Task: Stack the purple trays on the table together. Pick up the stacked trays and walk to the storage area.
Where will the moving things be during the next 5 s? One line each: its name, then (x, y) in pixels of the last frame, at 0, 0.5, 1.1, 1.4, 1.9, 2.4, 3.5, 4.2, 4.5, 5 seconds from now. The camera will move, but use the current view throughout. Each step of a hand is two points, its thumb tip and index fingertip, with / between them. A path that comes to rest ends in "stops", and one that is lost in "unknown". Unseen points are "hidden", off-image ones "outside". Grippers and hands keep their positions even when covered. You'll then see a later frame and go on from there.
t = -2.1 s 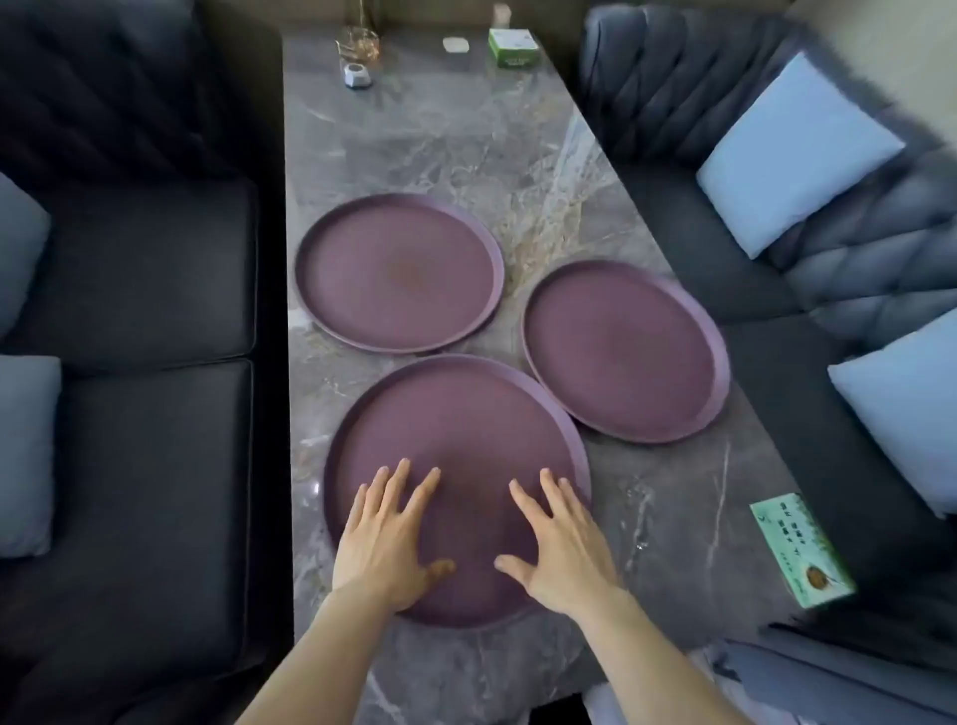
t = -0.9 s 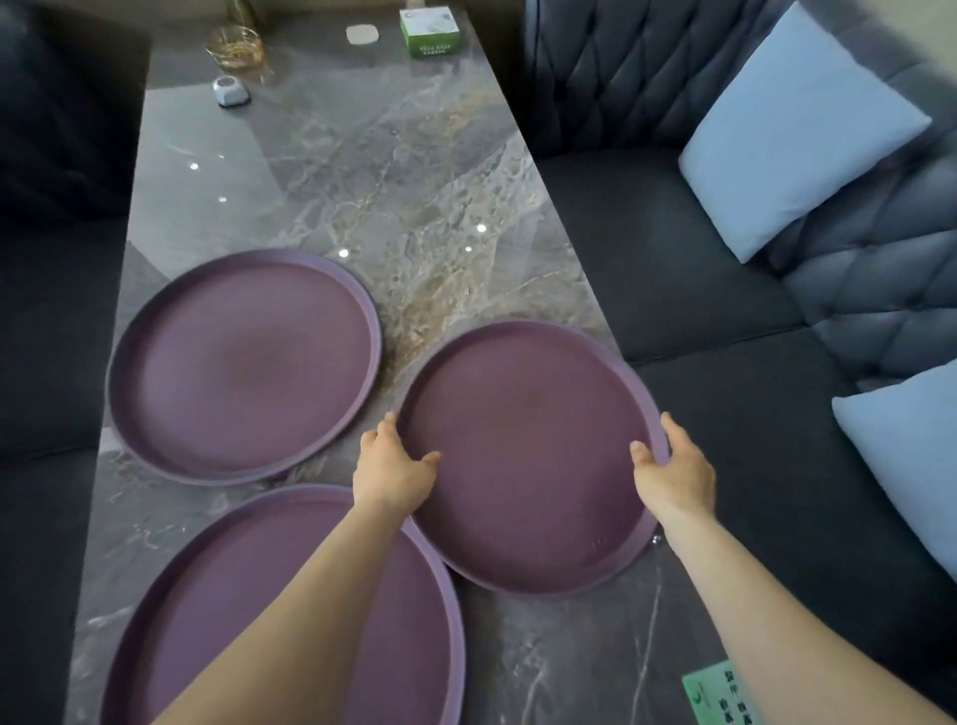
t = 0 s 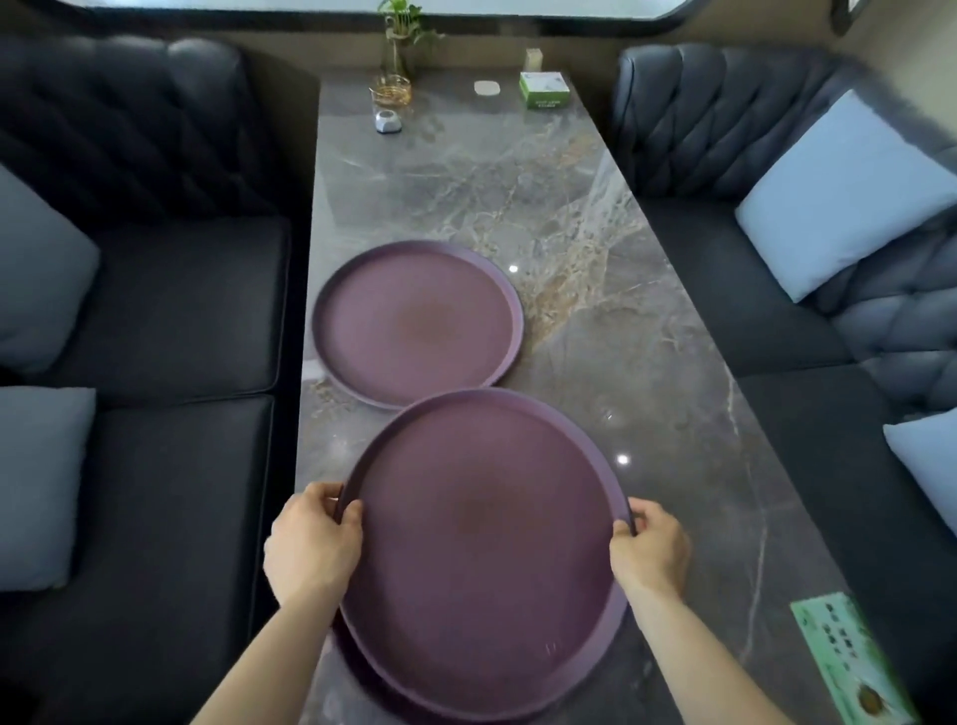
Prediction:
round purple tray: (417, 321) (417, 321) (417, 321) (417, 321) (422, 324) (442, 348) (488, 560) (488, 566) stops
left hand: (356, 502)/(343, 489) (345, 541)/(337, 512) (337, 539)/(342, 523) (360, 457)/(349, 473) (362, 350)/(315, 358) (340, 387)/(323, 364) (363, 579)/(352, 541) (359, 585)/(347, 544) (360, 588)/(349, 555) (372, 539)/(347, 537)
right hand: (619, 528)/(616, 508) (615, 560)/(610, 527) (619, 548)/(619, 515) (611, 463)/(618, 443) (511, 317)/(533, 298) (545, 327)/(558, 324) (620, 567)/(631, 561) (621, 582)/(630, 584) (621, 581)/(635, 585) (608, 544)/(623, 555)

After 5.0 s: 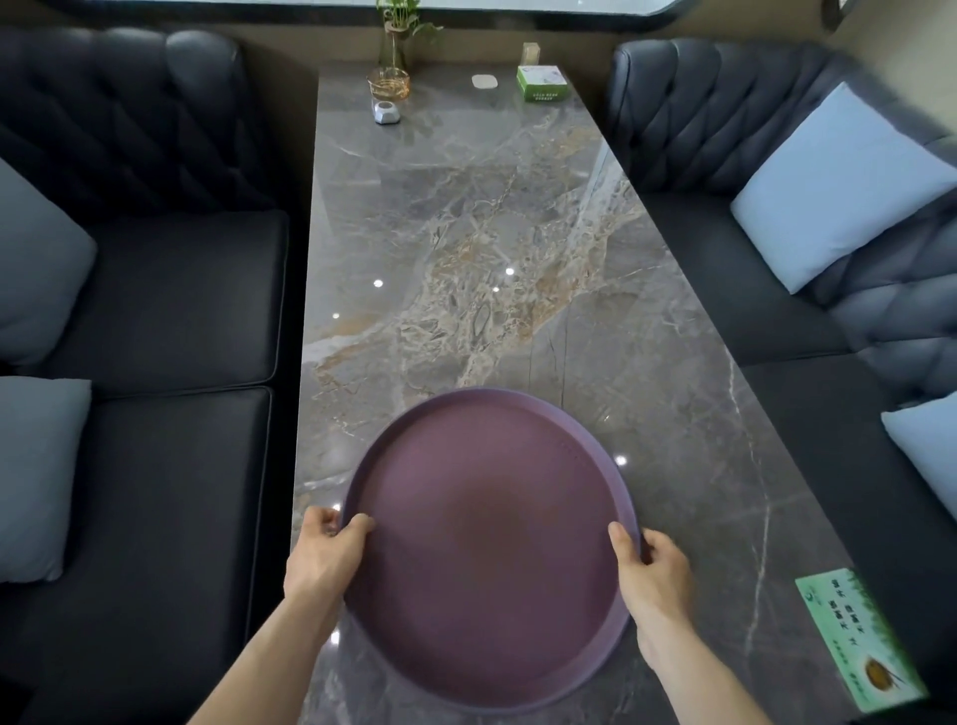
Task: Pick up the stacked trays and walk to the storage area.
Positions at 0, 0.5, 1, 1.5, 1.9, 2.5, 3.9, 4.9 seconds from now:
round purple tray: (487, 547) (413, 396) (100, 88) (817, 65) hidden hidden hidden hidden
left hand: (373, 517)/(347, 517) (238, 352)/(145, 301) unknown
right hand: (612, 520)/(627, 533) (560, 316)/(643, 283) outside unknown

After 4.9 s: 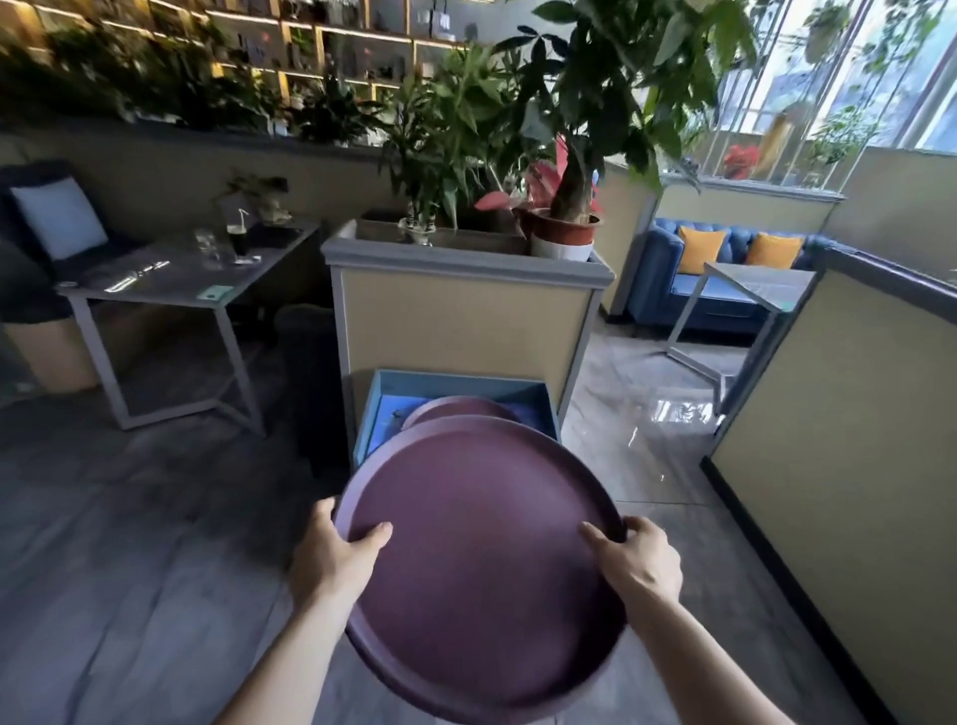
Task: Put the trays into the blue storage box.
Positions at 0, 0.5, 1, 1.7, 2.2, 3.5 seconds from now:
round purple tray: (480, 567) (485, 444) (473, 437) stops
left hand: (393, 523)/(345, 506) (428, 430)/(396, 426) (423, 428)/(399, 426) (417, 441)/(396, 434) (419, 435)/(402, 432) (442, 446)/(428, 418)
right hand: (580, 523)/(607, 525) (544, 425)/(562, 429) (528, 423)/(541, 423) (525, 433)/(532, 431) (529, 435)/(529, 427) (493, 446)/(506, 412)

